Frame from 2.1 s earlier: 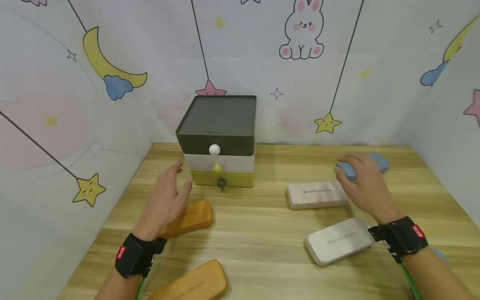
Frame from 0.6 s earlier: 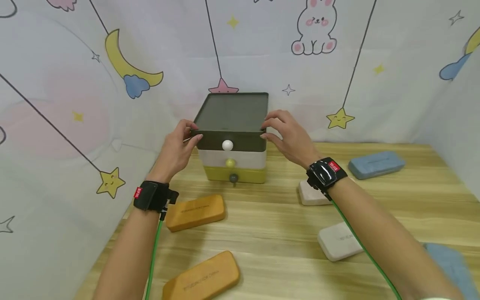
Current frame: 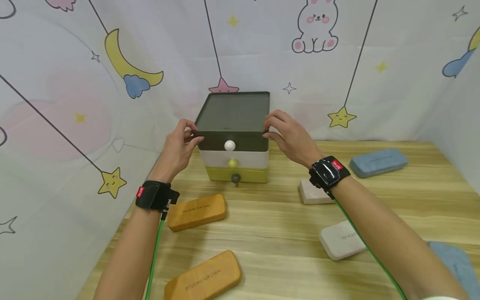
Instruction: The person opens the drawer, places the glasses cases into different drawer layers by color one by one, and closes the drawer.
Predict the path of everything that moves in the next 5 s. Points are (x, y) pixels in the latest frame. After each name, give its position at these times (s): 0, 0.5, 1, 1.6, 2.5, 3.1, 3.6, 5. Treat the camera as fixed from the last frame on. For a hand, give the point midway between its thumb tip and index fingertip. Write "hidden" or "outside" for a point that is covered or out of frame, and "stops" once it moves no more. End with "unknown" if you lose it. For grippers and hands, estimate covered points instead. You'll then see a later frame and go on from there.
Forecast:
three-tier drawer box: (235, 137) (242, 142) (254, 152) (272, 163) (301, 172) (315, 175) stops
dark green drawer with white knob: (232, 142) (240, 149) (253, 160) (272, 175) (302, 188) (316, 192) stops
white drawer with yellow-green knob: (234, 160) (241, 167) (254, 178) (272, 193) (298, 206) (312, 210) (323, 213) (323, 213)
white glasses case: (345, 240) (345, 240) (345, 240) (345, 240) (345, 240) (345, 240) (345, 240) (369, 247)
left hand: (197, 136) (203, 142) (214, 153) (229, 167) (255, 180) (268, 184) (265, 181) (313, 199)
right hand: (260, 134) (270, 142) (289, 154) (314, 169) (351, 183) (368, 186) (371, 190) (357, 237)

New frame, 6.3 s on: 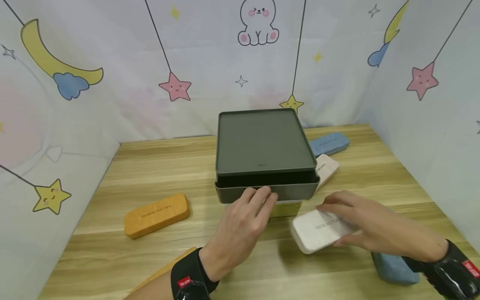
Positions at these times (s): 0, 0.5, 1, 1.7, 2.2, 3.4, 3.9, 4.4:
dark green drawer with white knob: (267, 190) (268, 195) (264, 205) (268, 215) (267, 217) stops
white glasses case: (326, 228) (333, 231) (328, 201) (277, 186) (269, 195) (265, 199) (263, 196) (263, 190)
left hand: (266, 197) (269, 206) (273, 218) (273, 227) (271, 228) (273, 232) stops
right hand: (320, 226) (329, 229) (320, 204) (270, 187) (264, 197) (269, 207) (263, 218) (262, 210)

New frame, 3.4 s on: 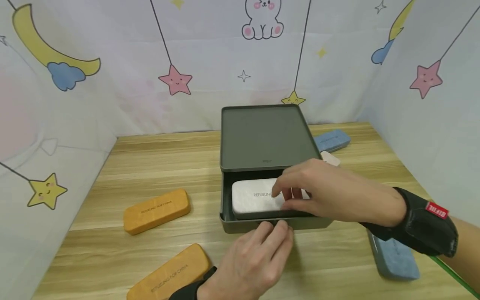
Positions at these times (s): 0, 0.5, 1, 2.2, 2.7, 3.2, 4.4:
white glasses case: (272, 197) (271, 193) (270, 188) (266, 178) (264, 175) (264, 175) (267, 172)
pinkish-white glasses case: (329, 159) (329, 159) (329, 159) (329, 159) (329, 159) (329, 159) (325, 168)
right hand: (275, 205) (270, 216) (268, 208) (264, 190) (267, 187) (267, 183) (310, 167)

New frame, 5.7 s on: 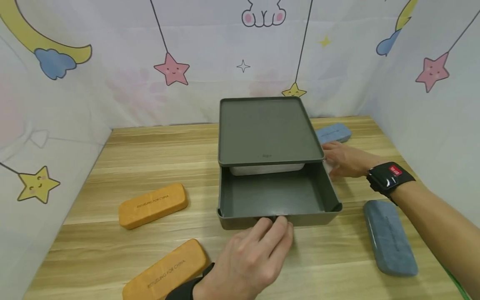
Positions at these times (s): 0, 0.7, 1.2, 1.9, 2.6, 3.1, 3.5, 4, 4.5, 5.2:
pinkish-white glasses case: (329, 165) (336, 163) (347, 161) (368, 154) (342, 173) (312, 181) (291, 180) (277, 188) (274, 192) (276, 193)
right hand: (314, 166) (325, 162) (335, 161) (361, 155) (333, 173) (305, 180) (283, 181) (269, 187) (267, 196) (271, 197)

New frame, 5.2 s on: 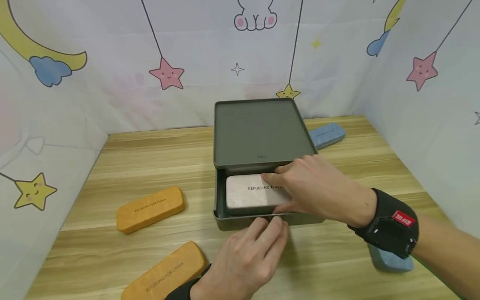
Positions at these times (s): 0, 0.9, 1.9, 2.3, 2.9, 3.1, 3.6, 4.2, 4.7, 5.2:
dark green drawer with white knob: (271, 214) (269, 214) (268, 201) (268, 195) (268, 184) (268, 181) (266, 176) (265, 171) stops
pinkish-white glasses case: (269, 193) (272, 181) (272, 181) (272, 181) (272, 181) (272, 181) hidden hidden hidden hidden
left hand: (277, 226) (277, 225) (275, 208) (274, 202) (270, 190) (270, 188) (268, 182) (265, 176) (253, 183) (191, 223)
right hand: (265, 197) (307, 216) (305, 198) (309, 179) (311, 151) (311, 152) (311, 153) stops

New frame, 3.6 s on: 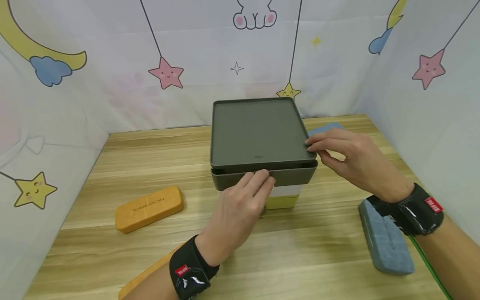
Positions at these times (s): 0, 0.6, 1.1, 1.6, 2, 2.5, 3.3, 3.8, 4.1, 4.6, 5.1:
white drawer with yellow-green knob: (276, 191) (276, 191) (276, 191) (276, 191) (276, 191) (276, 191) (276, 191) (276, 191) (276, 191) (276, 191) (254, 194)
left hand: (265, 182) (263, 177) (250, 183) (187, 223) (174, 260) (174, 264) (174, 264) (174, 264) (174, 264) (207, 237) (256, 203)
right hand: (309, 153) (309, 153) (307, 155) (306, 155) (304, 155) (304, 157) (303, 173) (280, 191) (298, 167) (294, 161) (298, 165)

